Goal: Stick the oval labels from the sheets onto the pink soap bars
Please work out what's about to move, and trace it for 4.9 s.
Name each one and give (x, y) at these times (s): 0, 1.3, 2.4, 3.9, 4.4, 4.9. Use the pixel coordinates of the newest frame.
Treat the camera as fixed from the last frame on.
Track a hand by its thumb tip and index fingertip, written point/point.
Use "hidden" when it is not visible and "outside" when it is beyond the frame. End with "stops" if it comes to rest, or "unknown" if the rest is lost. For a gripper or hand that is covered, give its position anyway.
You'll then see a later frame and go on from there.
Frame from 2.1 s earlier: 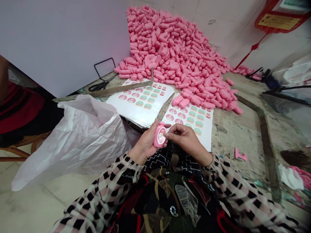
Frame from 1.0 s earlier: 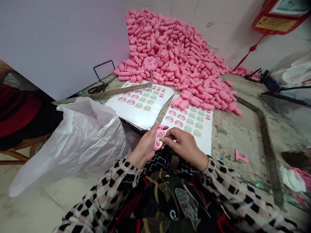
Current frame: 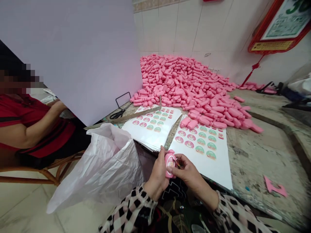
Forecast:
pink soap bar: (170, 164) (189, 167) hidden hidden hidden hidden
pink oval label: (171, 164) (189, 167) hidden hidden hidden hidden
pink soap bar: hidden hidden hidden (228, 123) (221, 146) (237, 142)
left hand: (163, 146)/(173, 152) (187, 157)/(186, 156) (205, 170)/(200, 166) unknown
right hand: (170, 168)/(173, 160) (191, 166)/(184, 159) outside (225, 131)/(224, 126) (222, 144)/(219, 141) (240, 140)/(241, 139)

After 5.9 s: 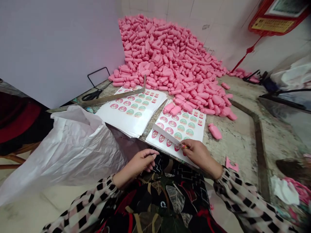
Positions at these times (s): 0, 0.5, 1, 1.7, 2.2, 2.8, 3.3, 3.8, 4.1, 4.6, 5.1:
white sheet with pink and green labels: (181, 127) (185, 121) (183, 127) (192, 136) (176, 126) (137, 116) (130, 110) (128, 110) (130, 110) stops
left hand: (158, 156)/(159, 154) (179, 123)/(174, 123) (176, 126)/(173, 117) (168, 138)/(170, 128) (148, 136)/(154, 129) (129, 125)/(128, 120) (125, 123)/(127, 121) (125, 123)/(127, 127) (125, 128)/(128, 135) (124, 129)/(128, 138) (122, 129)/(127, 136)
right hand: (183, 148)/(179, 148) (186, 140)/(184, 142) (198, 128)/(198, 128) (226, 129)/(226, 122) (209, 118)/(209, 110) (161, 119)/(164, 113) (149, 111)/(149, 108) unknown

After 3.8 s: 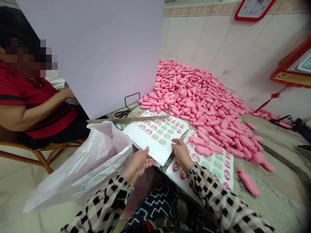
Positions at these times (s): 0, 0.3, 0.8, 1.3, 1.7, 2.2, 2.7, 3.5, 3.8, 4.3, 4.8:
pink soap bar: (203, 150) (203, 150) (203, 150) (203, 150) (203, 150) (203, 150) (204, 150) (215, 211) (227, 230) (222, 211) hidden
left hand: (151, 147)/(151, 150) (150, 151)/(151, 160) (148, 152)/(149, 163) (146, 152)/(147, 160) (145, 152)/(147, 158) (148, 171)/(148, 179) (154, 197)/(152, 194) (204, 188)/(215, 213) (219, 224)/(220, 221) (223, 223)/(214, 211) (231, 191)/(231, 183)

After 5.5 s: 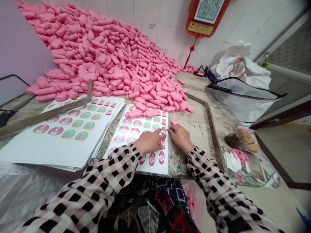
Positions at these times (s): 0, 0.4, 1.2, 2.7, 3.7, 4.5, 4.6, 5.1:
pink oval label: (163, 130) (163, 130) (163, 130) (163, 130) (163, 132) (155, 154) (152, 156) (149, 160)
left hand: (164, 148)/(166, 137) (164, 148)/(166, 137) (164, 149)/(166, 137) (164, 149)/(166, 137) (164, 150)/(167, 139) (160, 154)/(162, 141) (159, 153)/(160, 140) (156, 146)/(154, 143)
right hand: (170, 129)/(170, 131) (169, 131)/(169, 131) (169, 131)/(169, 133) (168, 132)/(169, 132) (165, 130)/(169, 132) (157, 159)/(158, 158) (153, 159)/(155, 158) (151, 163)/(153, 163)

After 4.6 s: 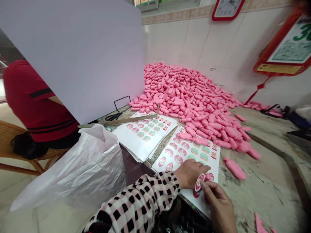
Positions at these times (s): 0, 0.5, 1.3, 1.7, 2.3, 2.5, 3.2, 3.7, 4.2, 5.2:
pink soap bar: hidden (201, 167) (181, 178) (182, 180) (183, 181) (183, 182) (183, 182) (185, 190) (211, 211) hidden
pink oval label: (200, 183) (196, 185) (187, 180) (184, 182) (184, 182) (184, 182) (183, 183) (185, 190) (212, 214) hidden
left hand: (207, 184)/(209, 171) (205, 175)/(202, 170) (181, 159)/(191, 170) (183, 160)/(194, 171) (182, 160)/(195, 172) (183, 160)/(196, 172) (181, 159)/(189, 172) (192, 189)/(192, 182) outside/(199, 201) (197, 225)/(198, 213)
right hand: (202, 185)/(203, 187) (199, 189)/(200, 190) (193, 182)/(196, 186) (190, 183)/(192, 188) (190, 183)/(192, 188) (190, 185)/(192, 188) (187, 184)/(192, 179) (193, 183)/(191, 188) (217, 210)/(217, 202) (241, 177)/(240, 168)

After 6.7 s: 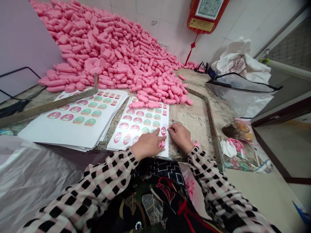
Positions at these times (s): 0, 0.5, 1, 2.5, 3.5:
pink soap bar: (161, 144) (161, 144) (161, 143) (143, 146) (144, 153)
pink oval label: (163, 131) (163, 131) (163, 131) (147, 144) (150, 149)
left hand: (166, 149)/(166, 138) (165, 149)/(166, 138) (165, 149)/(167, 138) (139, 126)/(153, 132) (155, 157)/(156, 141)
right hand: (170, 129)/(170, 130) (170, 129)/(170, 131) (169, 131)/(170, 133) (151, 142)/(154, 144) (154, 146)/(157, 144)

